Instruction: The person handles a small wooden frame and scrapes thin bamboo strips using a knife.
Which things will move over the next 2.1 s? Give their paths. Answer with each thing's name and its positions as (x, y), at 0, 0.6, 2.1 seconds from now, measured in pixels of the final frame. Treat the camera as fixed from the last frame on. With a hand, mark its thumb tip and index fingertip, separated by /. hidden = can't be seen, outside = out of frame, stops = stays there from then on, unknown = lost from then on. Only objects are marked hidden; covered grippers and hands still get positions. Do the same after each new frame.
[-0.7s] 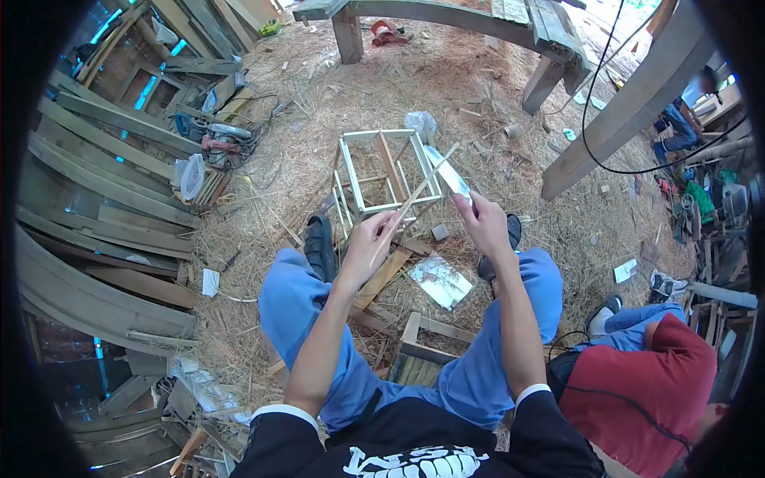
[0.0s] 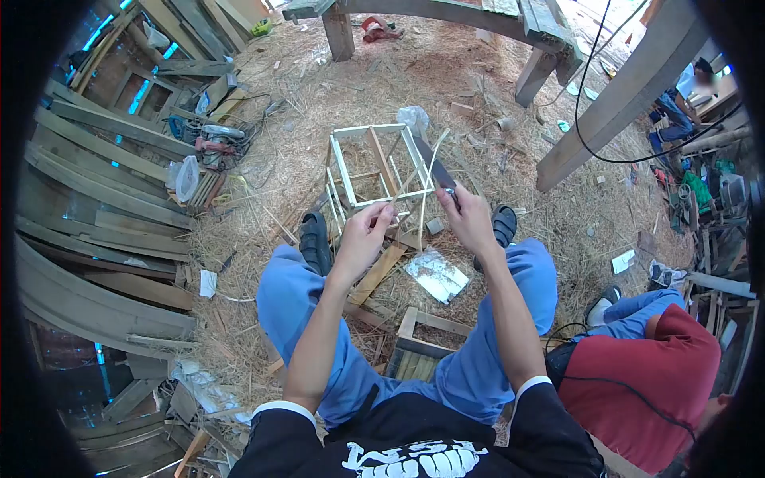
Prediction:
knife with a broad steel blade: (440, 172) (458, 163) (481, 166)
thin bamboo strip: (406, 184) (413, 184) (389, 184)
right hand: (439, 194)/(445, 189) (460, 180)/(474, 190) (479, 183)/(490, 192)

